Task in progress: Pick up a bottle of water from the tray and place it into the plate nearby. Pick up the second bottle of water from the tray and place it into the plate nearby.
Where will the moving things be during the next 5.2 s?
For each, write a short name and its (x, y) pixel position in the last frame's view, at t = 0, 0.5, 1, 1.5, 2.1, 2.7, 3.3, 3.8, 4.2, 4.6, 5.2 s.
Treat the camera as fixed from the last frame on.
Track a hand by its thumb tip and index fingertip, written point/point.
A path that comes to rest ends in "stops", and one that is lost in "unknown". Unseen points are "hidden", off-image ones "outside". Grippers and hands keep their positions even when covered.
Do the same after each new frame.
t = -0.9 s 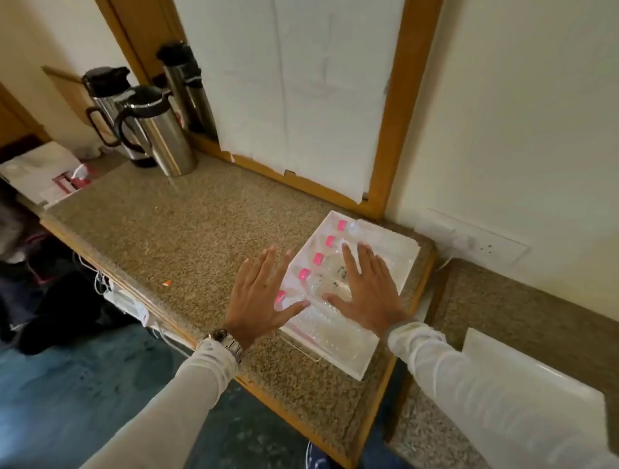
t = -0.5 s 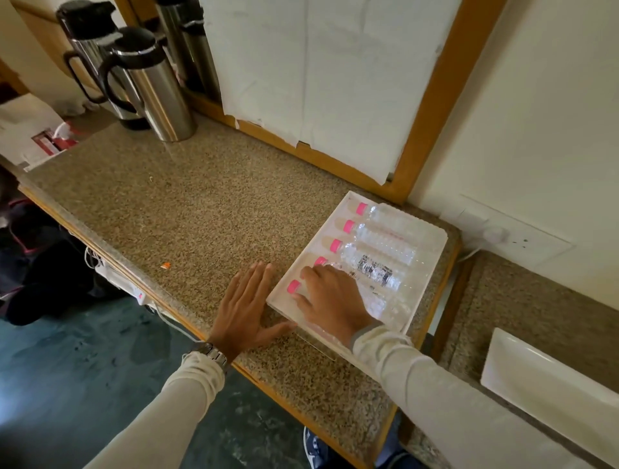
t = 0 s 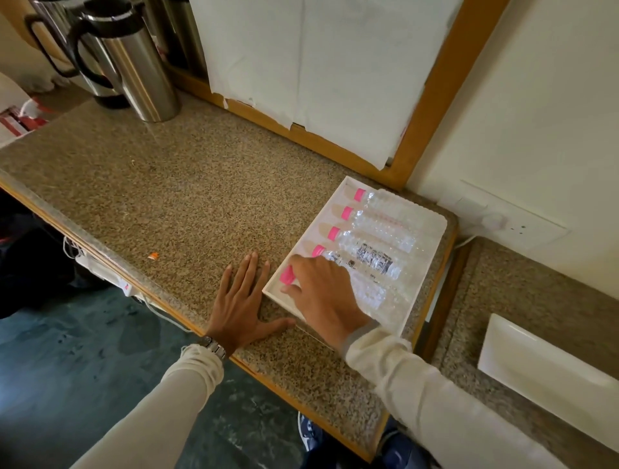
clear water bottle with pink cap: (334, 302) (344, 288) (439, 273) (567, 332) (552, 352) (559, 355) stops
clear water bottle with pink cap: (363, 280) (363, 280) (363, 280) (363, 280) (363, 280) (363, 280) (363, 280) (363, 280) (355, 285) (344, 271) (403, 272)
left hand: (293, 319)/(266, 267) (295, 315)/(265, 268) (377, 299)/(337, 240) (514, 374)/(484, 296) (509, 396)/(478, 324) (513, 398)/(479, 325) (476, 370)/(444, 292) (323, 304)/(286, 251) (292, 315)/(265, 268) (292, 313)/(265, 268) (312, 312)/(277, 253)
right hand: (279, 281)/(286, 271) (346, 274)/(349, 258) (488, 256)/(491, 227) outside (598, 354)/(617, 330) (598, 364)/(612, 331) (535, 252)/(530, 233) (327, 264)/(335, 247) (307, 266)/(311, 262) (335, 253)/(345, 234) (425, 255)/(435, 230)

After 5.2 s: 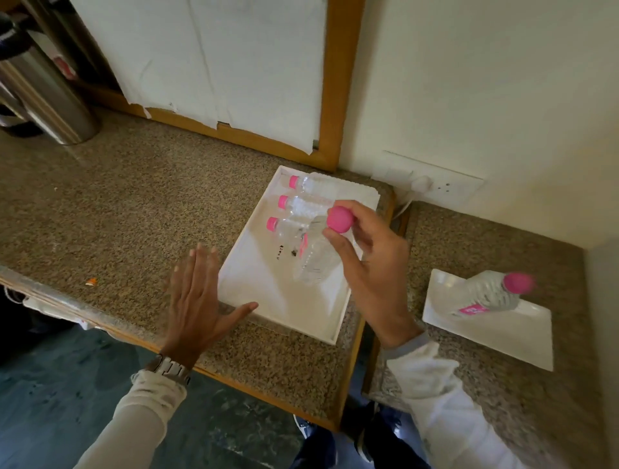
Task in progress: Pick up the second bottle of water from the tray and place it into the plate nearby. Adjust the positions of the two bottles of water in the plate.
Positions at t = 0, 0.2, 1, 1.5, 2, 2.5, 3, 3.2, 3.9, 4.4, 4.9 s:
clear water bottle with pink cap: (483, 294) (483, 294) (483, 294) (483, 294) (483, 294) (474, 296) (466, 294) (464, 294) (457, 294) (457, 294) (470, 286)
clear water bottle with pink cap: (320, 247) (391, 229) (602, 267) (568, 310) (567, 315) (535, 316) (536, 317) (532, 319) (529, 320) (529, 320) (540, 310)
white rectangular plate: (488, 319) (488, 319) (488, 319) (488, 319) (488, 319) (488, 319) (488, 319) (488, 319) (488, 319) (491, 318) (505, 310)
left hand: (255, 302)/(215, 253) (317, 299)/(280, 236) (461, 353)/(423, 284) (461, 346)/(425, 283) (463, 342)/(428, 283) (466, 324)/(462, 273) (461, 323)/(461, 276) (459, 322)/(459, 277) (433, 285)/(428, 261) (432, 303)/(426, 290) (440, 293)/(434, 283)
right hand: (328, 226)/(336, 201) (416, 207)/(430, 177) outside (596, 302)/(613, 279) (590, 309)/(604, 289) (541, 348)/(559, 314) (522, 340)/(544, 318) (523, 342)/(535, 318) (564, 337)/(575, 311) (547, 339)/(546, 343) (558, 332)/(575, 339)

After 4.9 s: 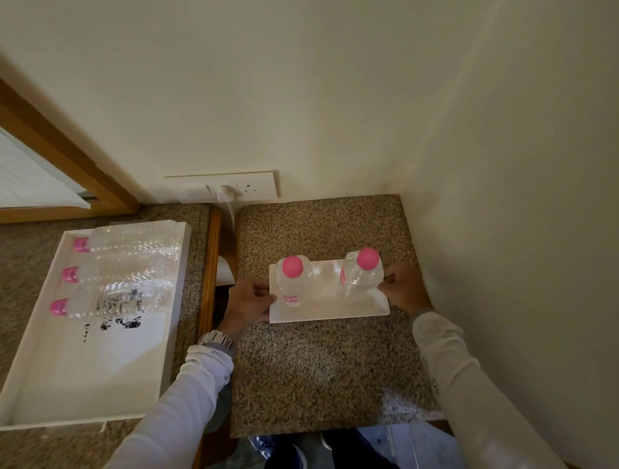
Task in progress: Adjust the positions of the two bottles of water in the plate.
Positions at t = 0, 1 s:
left hand: (272, 298)/(268, 288) (254, 237)/(261, 230)
right hand: (381, 289)/(387, 292) (397, 228)/(395, 238)

